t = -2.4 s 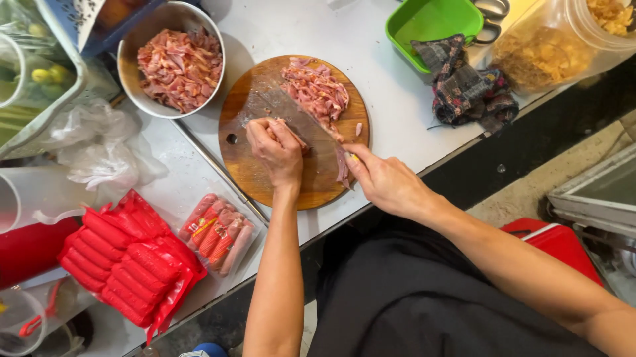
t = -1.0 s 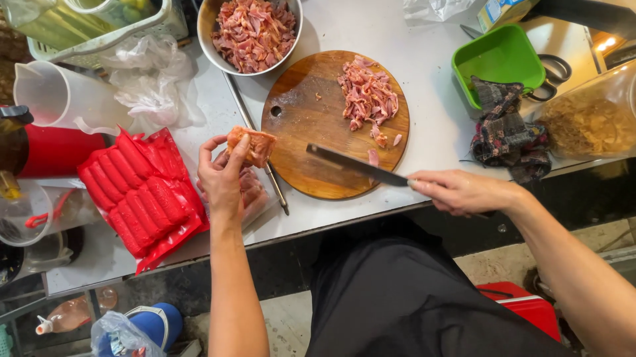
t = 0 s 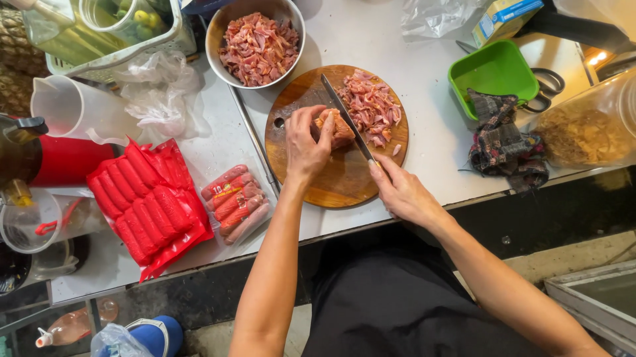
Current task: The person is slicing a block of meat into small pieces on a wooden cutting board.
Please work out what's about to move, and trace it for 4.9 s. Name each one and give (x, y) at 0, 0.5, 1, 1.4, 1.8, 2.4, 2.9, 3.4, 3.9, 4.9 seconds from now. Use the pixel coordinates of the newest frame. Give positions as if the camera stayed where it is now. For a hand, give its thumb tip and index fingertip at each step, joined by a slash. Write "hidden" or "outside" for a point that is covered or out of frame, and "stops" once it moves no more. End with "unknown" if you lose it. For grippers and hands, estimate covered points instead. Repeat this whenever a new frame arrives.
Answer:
kitchen knife: (355, 132) (358, 132) (357, 132) (358, 134) (356, 134) (333, 161) (357, 128) (378, 132) (368, 137) (364, 136)
block of pink meat with a hole: (335, 129) (330, 124) (335, 127) (329, 131) (329, 131) (329, 131) (335, 126) (323, 120) (332, 126) (331, 129)
thin ragged piece of meat: hidden hidden hidden hidden hidden (296, 157) (278, 152) stops
left hand: (332, 119)/(324, 112) (328, 139)/(330, 105) (337, 147)/(343, 110) (319, 125)/(310, 109) (313, 155)/(304, 113) (294, 145)/(283, 136) (322, 135)/(315, 112) (328, 129)/(326, 101) (337, 142)/(335, 105) (324, 126)/(314, 110)
right hand: (372, 167)/(369, 157) (377, 164)/(367, 159) (377, 166)/(367, 160) (378, 167)/(367, 163) (376, 167)/(367, 165) (356, 192)/(355, 178) (377, 176)/(375, 157) (396, 171)/(392, 160) (388, 176)/(385, 165) (385, 176)/(384, 164)

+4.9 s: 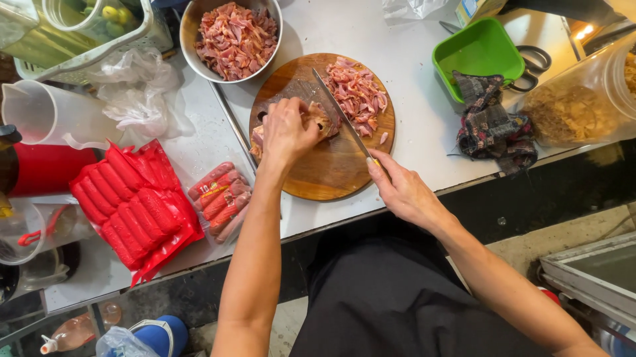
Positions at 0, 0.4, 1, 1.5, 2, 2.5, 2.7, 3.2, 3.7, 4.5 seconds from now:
kitchen knife: (349, 126) (347, 128) (348, 122) (344, 139) (344, 139) (328, 111) (345, 143) (344, 126) (330, 111) (333, 116)
block of pink meat with a hole: (316, 121) (313, 124) (273, 138) stops
slab of pink meat: hidden hidden (330, 118) (322, 110) (316, 113) (313, 112) (313, 113) (323, 113) (316, 111) (315, 111)
left hand: (308, 118)/(297, 103) (314, 121)/(312, 106) (330, 130)/(322, 110) (323, 130)/(321, 113) (325, 128)/(321, 110) (326, 129)/(321, 110) (322, 135)/(318, 109) (321, 126)/(322, 110) (325, 133)/(322, 110) (326, 129)/(319, 99)
right hand: (371, 165)/(371, 153) (370, 167)/(371, 154) (369, 162)/(370, 144) (365, 180)/(367, 160) (362, 178)/(363, 157) (349, 157)/(350, 140) (365, 184)/(365, 163) (364, 170)/(366, 153) (352, 159)/(353, 141) (354, 162)/(354, 143)

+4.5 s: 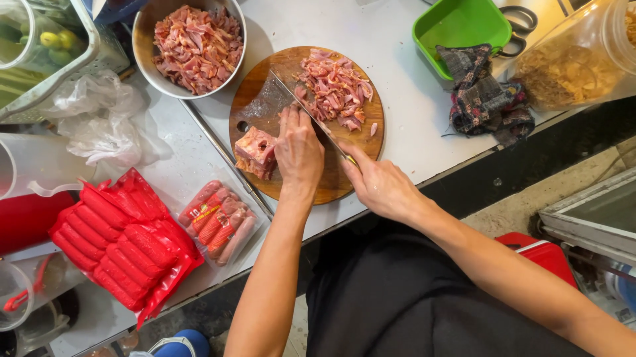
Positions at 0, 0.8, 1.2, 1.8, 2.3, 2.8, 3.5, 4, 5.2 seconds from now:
kitchen knife: (317, 120) (334, 146) (343, 158) (309, 116) (351, 136) (326, 135) (308, 118) (328, 137) (327, 134)
left hand: (311, 132)/(298, 101) (312, 129)/(304, 118) (310, 129)/(303, 117) (314, 131)/(303, 110) (306, 127)/(301, 111) (302, 131)/(303, 119) (307, 130)/(303, 112) (303, 131)/(302, 114) (305, 129)/(304, 118)
right hand: (348, 166)/(344, 144) (365, 190)/(363, 166) (369, 194)/(364, 171) (342, 162)/(340, 142) (376, 181)/(374, 163) (358, 181)/(356, 158) (340, 158)/(337, 139) (359, 179)/(356, 157) (359, 177)/(356, 157)

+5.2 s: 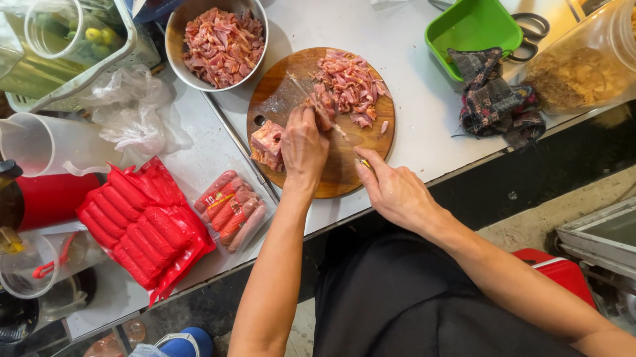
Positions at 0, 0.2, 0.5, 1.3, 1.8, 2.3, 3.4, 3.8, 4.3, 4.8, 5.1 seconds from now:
kitchen knife: (333, 125) (338, 137) (324, 119) (330, 125) (350, 118) (337, 137) (348, 152) (348, 147) (357, 102) (350, 125) (339, 134)
left hand: (313, 121)/(313, 111) (311, 126)/(310, 109) (312, 126)/(311, 102) (311, 125)/(311, 108) (313, 122)/(311, 109) (314, 125)/(311, 107) (311, 125)/(310, 112) (310, 123)/(308, 112) (323, 124)/(316, 112) (325, 137)/(322, 122) (325, 132)/(317, 115)
right hand: (362, 166)/(361, 148) (365, 178)/(364, 158) (352, 159)/(349, 140) (358, 164)/(355, 148) (373, 163)/(372, 149) (364, 176)/(362, 154) (369, 183)/(367, 165) (372, 184)/(369, 167) (381, 154)/(382, 131) (375, 169)/(374, 152) (370, 172)/(367, 157)

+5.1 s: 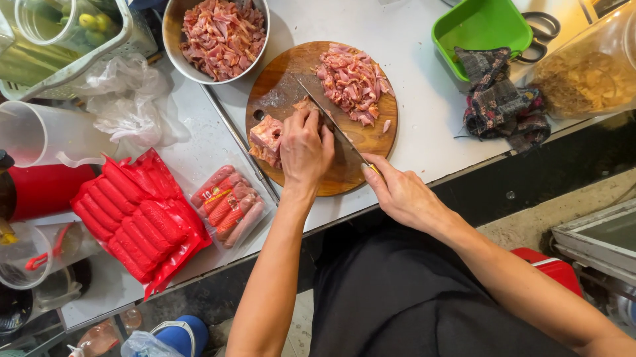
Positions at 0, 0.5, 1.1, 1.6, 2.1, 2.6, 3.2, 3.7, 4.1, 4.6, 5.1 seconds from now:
kitchen knife: (338, 130) (341, 130) (337, 129) (324, 115) (336, 132) (352, 150) (345, 142) (328, 120) (329, 124) (348, 130) (329, 128)
right hand: (368, 170)/(366, 154) (369, 168)/(367, 155) (365, 172)/(362, 153) (357, 163)/(356, 145) (364, 173)/(361, 156) (378, 187)/(374, 167) (372, 182)/(369, 161) (360, 165)/(357, 149) (361, 169)/(359, 151) (377, 169)/(375, 150) (361, 173)/(359, 154)

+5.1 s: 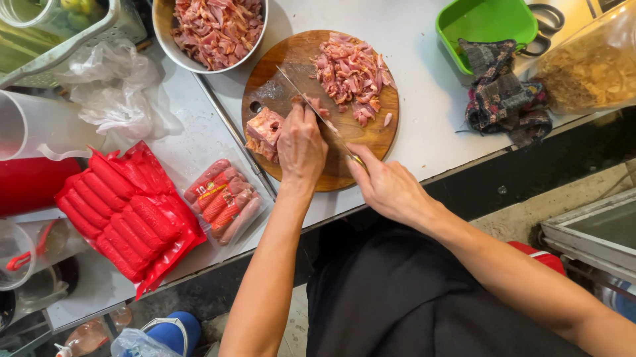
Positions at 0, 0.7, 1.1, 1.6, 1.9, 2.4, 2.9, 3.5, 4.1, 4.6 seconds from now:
kitchen knife: (324, 121) (345, 141) (356, 117) (334, 119) (339, 122) (344, 123) (355, 157) (362, 155) (356, 120) (361, 133)
small scrap of meat: hidden hidden hidden hidden hidden (324, 127) (305, 139) (298, 148) (331, 108) (332, 108)
left hand: (312, 121)/(311, 107) (312, 125)/(309, 109) (318, 120)/(307, 101) (309, 116)/(307, 104) (296, 110)/(294, 100) (328, 128)/(318, 122) (314, 152)/(303, 138) (309, 151)/(301, 145) (336, 122)/(332, 105) (337, 126)/(334, 112)
right hand: (357, 168)/(355, 148) (369, 182)/(365, 161) (382, 163)/(381, 145) (364, 166)/(361, 147) (366, 164)/(365, 147) (371, 166)/(368, 150) (394, 186)/(381, 168) (403, 192)/(393, 174) (385, 165)/(383, 144) (387, 173)/(384, 154)

